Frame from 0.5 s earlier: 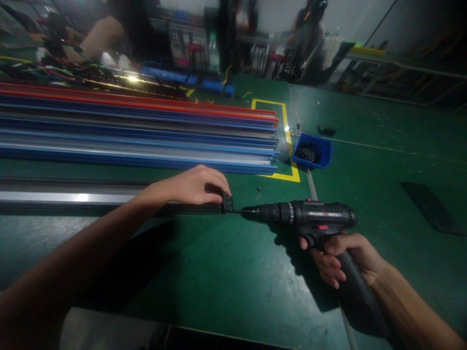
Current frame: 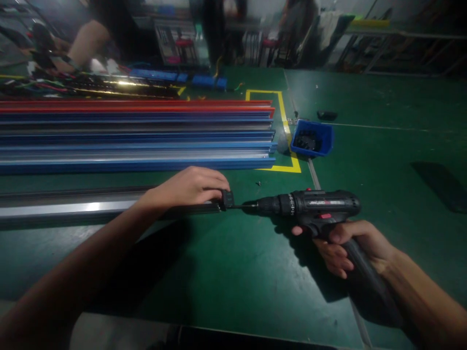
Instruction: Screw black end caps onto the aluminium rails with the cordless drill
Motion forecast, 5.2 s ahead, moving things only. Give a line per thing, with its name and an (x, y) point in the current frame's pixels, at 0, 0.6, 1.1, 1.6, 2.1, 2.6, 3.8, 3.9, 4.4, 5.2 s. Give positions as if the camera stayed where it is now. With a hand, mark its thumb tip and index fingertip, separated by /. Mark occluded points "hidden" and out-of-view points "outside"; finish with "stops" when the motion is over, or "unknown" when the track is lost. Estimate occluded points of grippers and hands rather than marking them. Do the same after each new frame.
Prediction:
left hand: (222, 194)/(231, 195) (222, 194)/(229, 198) (221, 192)/(230, 194) (222, 193)/(229, 195) (222, 193)/(226, 196) (221, 193)/(227, 199) (220, 192)/(222, 199) stops
right hand: (333, 239)/(302, 232) (330, 233)/(308, 233) (333, 238)/(309, 230) (332, 238)/(307, 230) (331, 234)/(307, 229) (323, 227)/(306, 234) (322, 237)/(304, 235) (323, 238)/(304, 235) (321, 239)/(305, 235) (317, 237)/(306, 235)

